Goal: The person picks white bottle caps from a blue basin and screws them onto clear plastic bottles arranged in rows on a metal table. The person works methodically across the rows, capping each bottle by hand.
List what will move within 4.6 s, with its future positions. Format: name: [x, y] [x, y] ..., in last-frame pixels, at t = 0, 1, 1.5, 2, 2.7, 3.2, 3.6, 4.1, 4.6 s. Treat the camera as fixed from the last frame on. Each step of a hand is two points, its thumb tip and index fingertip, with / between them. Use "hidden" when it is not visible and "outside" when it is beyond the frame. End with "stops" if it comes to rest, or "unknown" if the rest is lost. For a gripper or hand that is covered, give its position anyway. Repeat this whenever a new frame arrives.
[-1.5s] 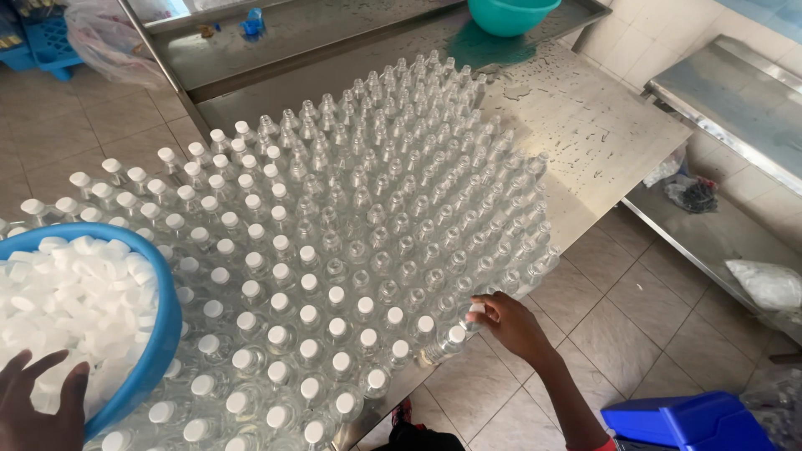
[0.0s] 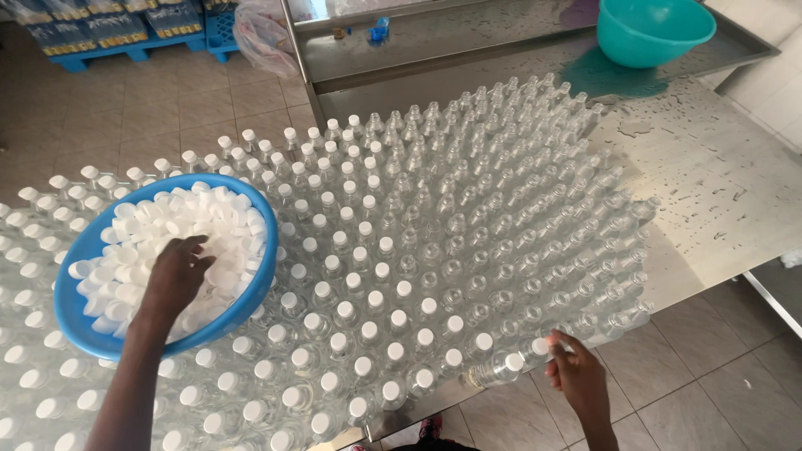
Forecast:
white bottle cap: hidden hidden hidden hidden hidden hidden hidden [147, 255] [459, 298]
left hand: [211, 259]/[207, 238] [492, 330]/[484, 285] [240, 270]/[231, 248] [204, 282]/[198, 264] [207, 276]/[201, 261] [235, 275]/[227, 268] [221, 277]/[214, 263] [146, 263]/[123, 254] [436, 316]/[435, 278]
right hand: [550, 342]/[551, 331] [501, 335]/[499, 308] [510, 338]/[508, 321] [507, 333]/[507, 321] [507, 339]/[504, 329] [505, 334]/[507, 332] [515, 326]/[519, 314] [511, 323]/[515, 307] [439, 327]/[432, 304]

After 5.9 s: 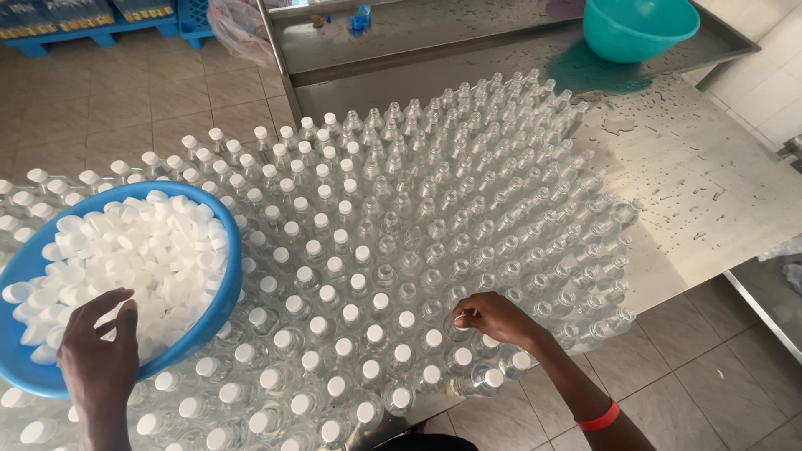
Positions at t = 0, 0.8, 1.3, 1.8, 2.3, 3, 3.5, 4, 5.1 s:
white bottle cap: hidden hidden hidden [123, 274] [397, 307] [437, 304] [434, 303] [435, 305] [438, 310]
left hand: [126, 308]/[130, 293] [138, 302]/[137, 291] [178, 304]/[186, 280] [118, 275]/[113, 257] [408, 317]/[401, 259] [139, 300]/[133, 281] [145, 298]/[137, 281] [138, 298]/[131, 282] [140, 297]/[143, 267]
right hand: [455, 323]/[454, 322] [452, 324]/[454, 325] [455, 324]/[458, 312] [466, 312]/[463, 293] [406, 326]/[397, 309] [437, 315]/[426, 299] [433, 312]/[428, 295] [434, 311]/[425, 302] [434, 314]/[432, 305]

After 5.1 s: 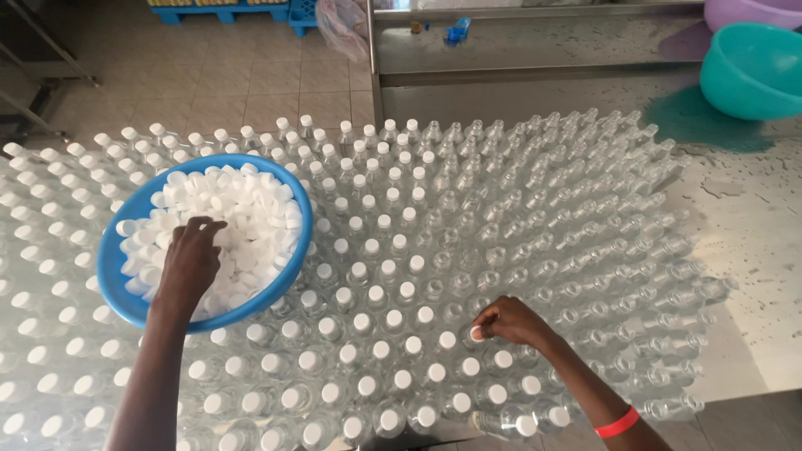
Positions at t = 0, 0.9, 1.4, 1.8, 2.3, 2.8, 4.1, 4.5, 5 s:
white bottle cap: hidden [407, 304] [456, 305] stops
white bottle cap: hidden hidden hidden hidden hidden hidden [385, 255] [436, 281] [434, 281]
left hand: [215, 251]/[223, 225] [400, 300]/[403, 258] [283, 261]/[282, 244] [221, 266]/[220, 252] [225, 266]/[224, 255] [241, 262]/[238, 246] [326, 260]/[320, 239] [249, 256]/[244, 246] [246, 257]/[245, 249]
right hand: [474, 338]/[473, 328] [404, 318]/[397, 288] [462, 316]/[451, 303] [451, 313]/[445, 296] [450, 313]/[450, 306] [450, 313]/[449, 305] [381, 269]/[373, 247] [434, 293]/[431, 277] [428, 287]/[430, 277]

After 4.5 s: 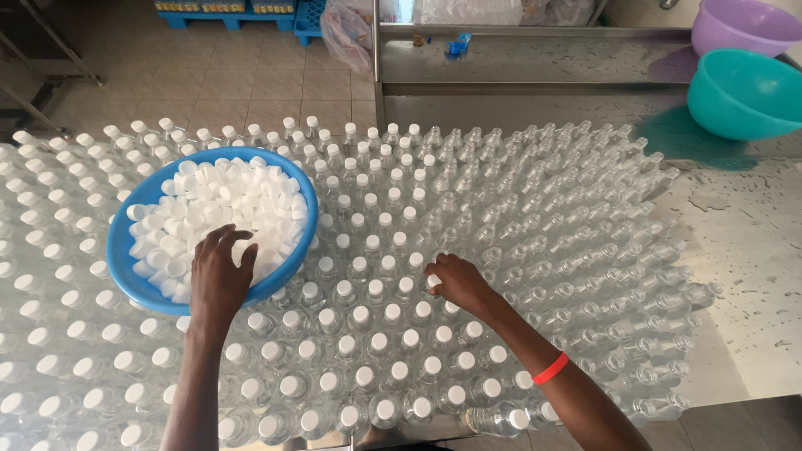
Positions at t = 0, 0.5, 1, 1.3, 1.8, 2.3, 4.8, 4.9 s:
white bottle cap: hidden hidden hidden hidden hidden [265, 213] [580, 396] [579, 395]
left hand: [254, 247]/[250, 237] [251, 247]/[250, 240] [238, 251]/[238, 230] [248, 247]/[254, 224] [267, 221]/[264, 208] [270, 220]/[264, 209] [215, 236]/[213, 229] [197, 238]/[195, 231]
right hand: [431, 292]/[428, 277] [426, 286]/[427, 276] [427, 290]/[429, 284] [428, 288]/[426, 281] [423, 285]/[426, 274] [450, 264]/[451, 252] [581, 394]/[567, 378] [577, 394]/[564, 385]

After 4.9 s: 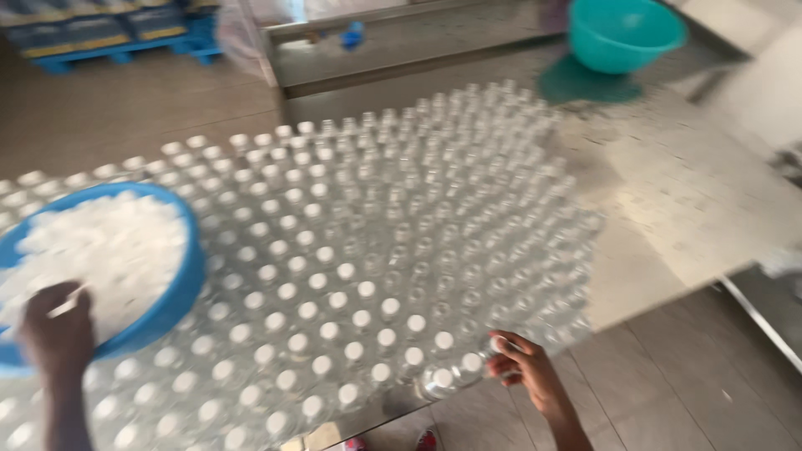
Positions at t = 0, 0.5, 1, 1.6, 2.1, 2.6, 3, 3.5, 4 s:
white bottle cap: hidden hidden [157, 246] [493, 340] [528, 332] [531, 337] [525, 339] stops
left hand: [81, 291]/[76, 284] [125, 282]/[132, 259] [161, 260]/[158, 244] [411, 342]/[408, 305] unknown
right hand: [498, 341]/[489, 336] [500, 343]/[492, 339] [506, 341]/[508, 323] [491, 348]/[493, 326] [518, 341]/[524, 325] [523, 331]/[520, 325] [529, 330]/[520, 331] [528, 331]/[529, 325] [552, 351]/[564, 332]

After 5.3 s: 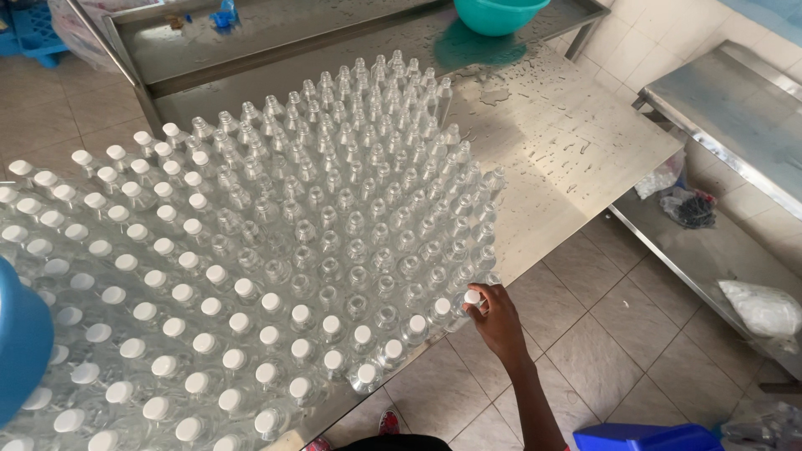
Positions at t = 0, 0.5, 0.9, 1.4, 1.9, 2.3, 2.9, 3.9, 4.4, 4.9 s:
blue basin of white caps: [10, 345] [10, 345] [10, 345] [10, 345] outside outside [95, 402] [129, 402] stops
white bottle cap: hidden hidden hidden hidden hidden hidden hidden hidden [260, 354] [390, 317]
right hand: [464, 310]/[471, 285] [466, 298]/[469, 291] [474, 296]/[468, 288] [478, 297]/[470, 293] [502, 303]/[502, 292] [455, 306]/[456, 287] [274, 414]/[287, 348] [396, 351]/[384, 329] [400, 345]/[385, 320] [392, 340]/[384, 316]

